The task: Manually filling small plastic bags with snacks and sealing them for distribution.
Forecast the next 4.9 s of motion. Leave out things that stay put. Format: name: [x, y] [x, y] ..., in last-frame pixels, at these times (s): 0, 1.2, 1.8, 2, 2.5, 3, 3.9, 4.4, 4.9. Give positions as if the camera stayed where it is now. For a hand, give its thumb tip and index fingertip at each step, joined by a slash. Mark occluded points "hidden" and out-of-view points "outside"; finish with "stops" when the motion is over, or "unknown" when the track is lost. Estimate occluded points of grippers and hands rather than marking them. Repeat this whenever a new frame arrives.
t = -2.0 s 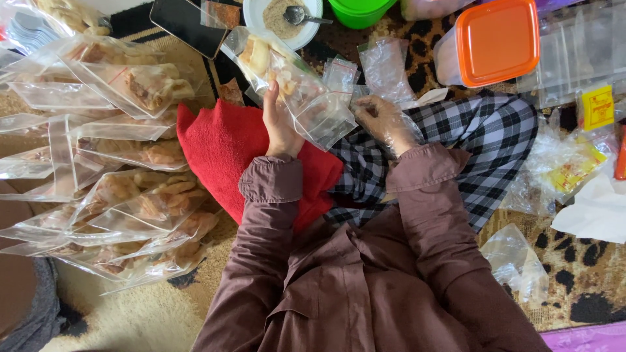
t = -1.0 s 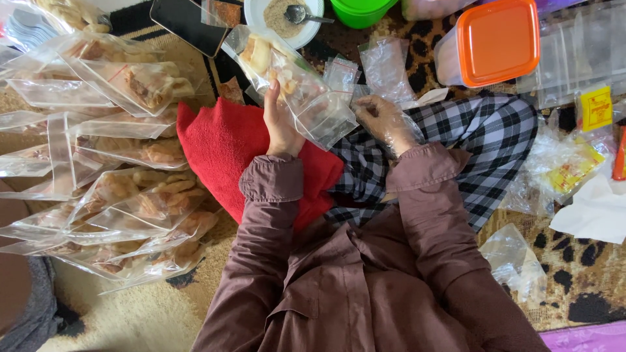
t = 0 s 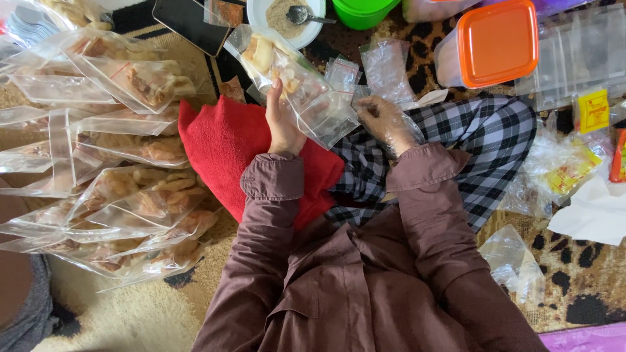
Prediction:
clear zip bag of snacks: [292, 85] [293, 85] [293, 85] [294, 85] [293, 84] [294, 84] [279, 84] [279, 83] [283, 81]
left hand: [274, 80]/[305, 77] [275, 78]/[305, 77] [275, 77]/[305, 77] [275, 78]/[305, 77] [274, 77]/[306, 78] [275, 77]/[306, 78] [256, 78]/[287, 71] [257, 78]/[282, 72] [259, 75]/[286, 70]
right hand: [359, 111]/[359, 103] [359, 112]/[357, 103] [357, 109]/[358, 102] [357, 109]/[357, 102] [357, 111]/[358, 104] [360, 111]/[358, 103] [352, 107]/[362, 85] [336, 113]/[344, 88] [332, 112]/[343, 84]

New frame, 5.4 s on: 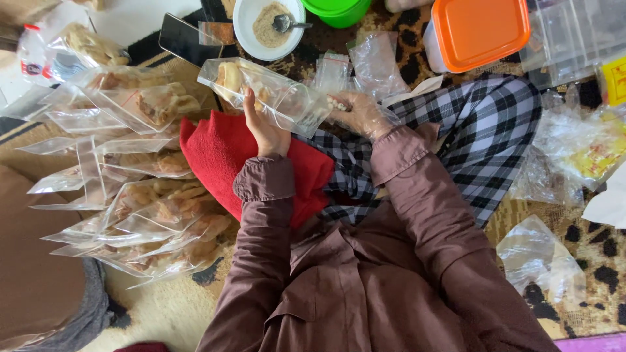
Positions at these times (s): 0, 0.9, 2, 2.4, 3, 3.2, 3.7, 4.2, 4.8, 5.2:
clear zip bag of snacks: [266, 94] [271, 105] [272, 100] [267, 90] [274, 93] [265, 91] [258, 92] [242, 102] [255, 93] [254, 91]
small seasoning sachet: [335, 102] [342, 101] [320, 134] [292, 116] hidden hidden hidden hidden hidden hidden
small seasoning sachet: hidden hidden [329, 81] [329, 81] [329, 81] [329, 81] [329, 81] [329, 81] [327, 94] [325, 95]
left hand: [244, 100]/[263, 88] [253, 106]/[272, 91] [257, 102]/[278, 87] [253, 90]/[274, 78] [257, 103]/[277, 97] [251, 90]/[282, 84] [243, 101]/[270, 78] [220, 95]/[253, 76] [227, 97]/[245, 79] [226, 93]/[247, 75]
right hand: [323, 114]/[326, 101] [340, 103]/[346, 94] [325, 134]/[331, 124] [295, 122]/[292, 117] [279, 119]/[274, 94] [273, 118]/[268, 96] [294, 133]/[270, 116] [367, 83]/[366, 74] [335, 113]/[341, 87] [334, 104]/[344, 93]

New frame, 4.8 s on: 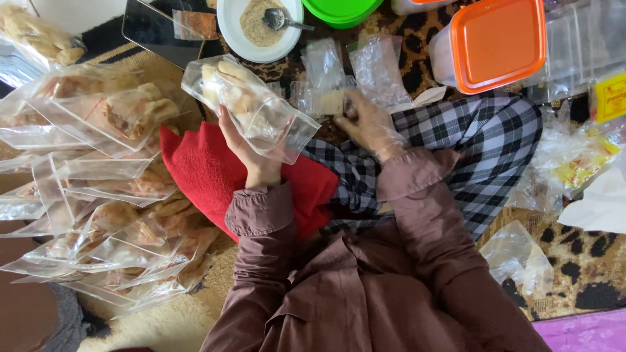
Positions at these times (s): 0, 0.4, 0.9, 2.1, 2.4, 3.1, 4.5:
small seasoning sachet: [326, 102] [324, 103] [323, 109] [291, 136] [272, 137] hidden hidden
left hand: [218, 113]/[236, 88] [218, 111]/[240, 85] [225, 111]/[247, 88] [226, 107]/[249, 84] [227, 111]/[243, 93] [235, 107]/[269, 87] [230, 106]/[261, 86]
right hand: [333, 121]/[339, 92] [332, 112]/[343, 100] [325, 128]/[332, 106] [309, 135]/[312, 133] [283, 142]/[282, 133] [265, 158]/[245, 140] [330, 134]/[330, 129]

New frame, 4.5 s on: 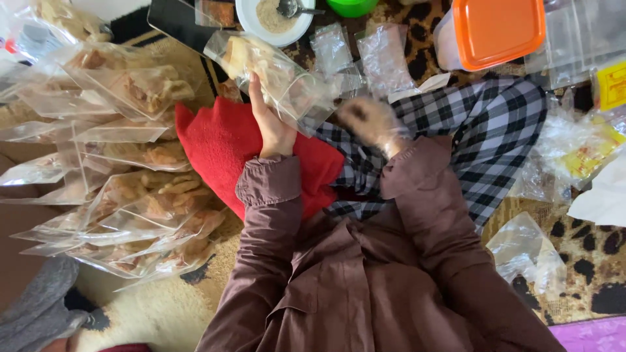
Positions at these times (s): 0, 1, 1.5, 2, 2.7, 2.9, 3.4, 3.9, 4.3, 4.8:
clear zip bag of snacks: [272, 78] [269, 86] [270, 84] [280, 78] [282, 74] [280, 78] [285, 80] [283, 77] [286, 83] [272, 88]
left hand: [247, 74]/[276, 63] [245, 84]/[262, 68] [248, 86]/[264, 72] [258, 71]/[283, 62] [260, 67]/[287, 58] [258, 80]/[277, 72] [269, 68]/[284, 59] [270, 67]/[281, 61] [262, 74]/[287, 72] [239, 78]/[266, 87]
right hand: [340, 114]/[339, 110] [338, 120]/[339, 111] [339, 121]/[339, 112] [338, 121]/[338, 113] [338, 117]/[340, 110] [338, 117]/[340, 108] [336, 117]/[334, 108] [336, 118]/[334, 108] [337, 120]/[341, 108] [354, 115]/[368, 108]

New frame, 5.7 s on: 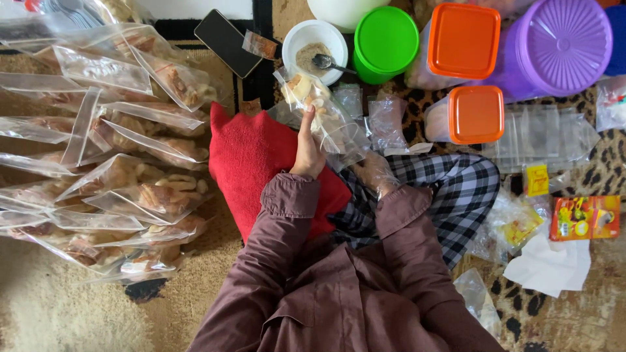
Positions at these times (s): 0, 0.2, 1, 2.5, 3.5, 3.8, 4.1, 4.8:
left hand: [313, 93]/[308, 105] [317, 100]/[317, 107] [323, 100]/[336, 107] [327, 101]/[342, 109] [311, 113]/[323, 117] [317, 105]/[329, 110] [313, 104]/[325, 107] [310, 104]/[322, 107]
right hand: [349, 160]/[355, 155] [347, 160]/[354, 154] [346, 156]/[350, 146] stops

